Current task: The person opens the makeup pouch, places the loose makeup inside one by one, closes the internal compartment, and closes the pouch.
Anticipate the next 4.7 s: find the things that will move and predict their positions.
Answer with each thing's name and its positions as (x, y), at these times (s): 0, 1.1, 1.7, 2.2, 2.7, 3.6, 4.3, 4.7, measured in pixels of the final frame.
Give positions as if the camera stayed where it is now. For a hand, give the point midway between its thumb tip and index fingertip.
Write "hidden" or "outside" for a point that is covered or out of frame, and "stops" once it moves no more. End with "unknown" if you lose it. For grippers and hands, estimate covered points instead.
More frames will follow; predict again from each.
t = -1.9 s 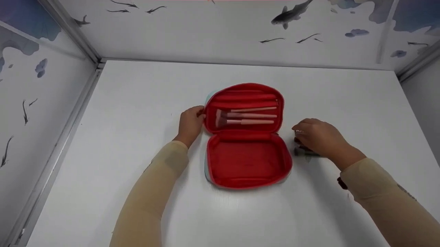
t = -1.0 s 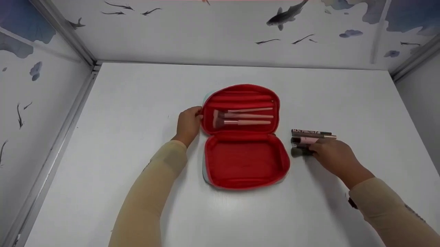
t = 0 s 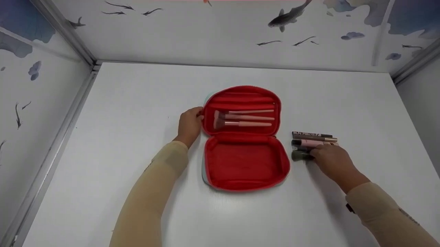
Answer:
dark-handled makeup brush: (312, 156) (314, 138) (304, 119) (284, 104) (264, 90) (247, 87) (244, 102) (244, 103)
right hand: (315, 161) (315, 143) (303, 121) (284, 106) (266, 93) (248, 91) (246, 107) (247, 106)

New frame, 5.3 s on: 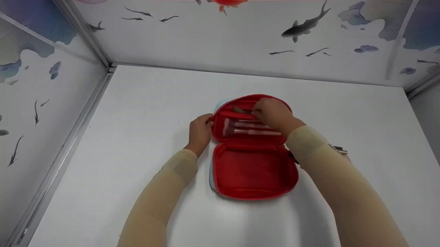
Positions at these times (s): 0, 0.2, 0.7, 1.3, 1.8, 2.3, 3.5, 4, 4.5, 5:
dark-handled makeup brush: (254, 113) (254, 115) (253, 122) (253, 123) (254, 122) stops
left hand: (217, 120) (217, 120) (217, 121) (217, 120) (218, 120) (218, 121) (214, 163) (216, 172) stops
right hand: (256, 116) (259, 117) (259, 120) (259, 119) (261, 118) (271, 119) (309, 153) (320, 163) (324, 166) (322, 164)

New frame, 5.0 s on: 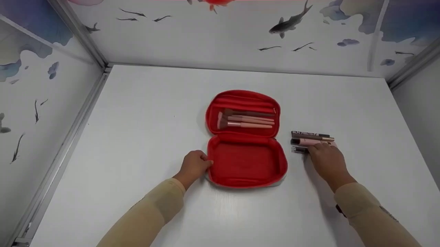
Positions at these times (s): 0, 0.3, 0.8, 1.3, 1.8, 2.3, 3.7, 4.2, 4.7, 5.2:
black makeup pen with silver cap: (310, 150) (309, 151) (309, 152) (308, 152) (300, 149) (276, 153) (244, 173) (243, 178) stops
right hand: (311, 150) (312, 152) (309, 152) (307, 152) (302, 151) (279, 155) (249, 177) (248, 181) (249, 179) (250, 177)

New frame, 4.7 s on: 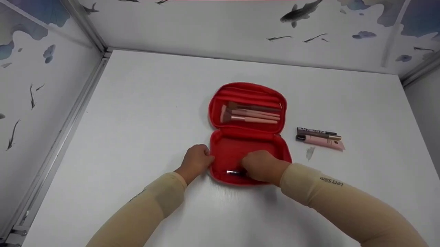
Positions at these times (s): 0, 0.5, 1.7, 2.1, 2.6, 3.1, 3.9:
right hand: (250, 176) (252, 174) (309, 136) (314, 138) (313, 139) stops

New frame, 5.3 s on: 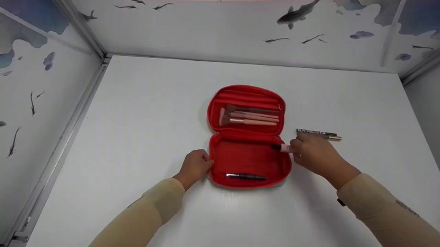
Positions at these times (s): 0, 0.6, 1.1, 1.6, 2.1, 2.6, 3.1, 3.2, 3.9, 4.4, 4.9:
pink tube with black cap: (294, 150) (266, 156) (251, 160) (248, 166) stops
right hand: (294, 152) (266, 158) (252, 163) (247, 168) (247, 173) (245, 171) (251, 169) (253, 167) (279, 141) (303, 138) (313, 138)

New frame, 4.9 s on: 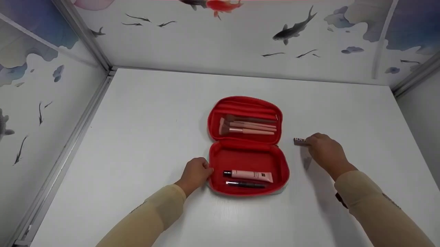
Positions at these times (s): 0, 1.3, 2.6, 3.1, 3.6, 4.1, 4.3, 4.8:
brown makeup pencil with gold end: (315, 145) (315, 147) (298, 140) (275, 151) (259, 162) (253, 166) (252, 168) (251, 169)
right hand: (310, 147) (311, 149) (298, 142) (272, 154) (255, 165) (250, 170) stops

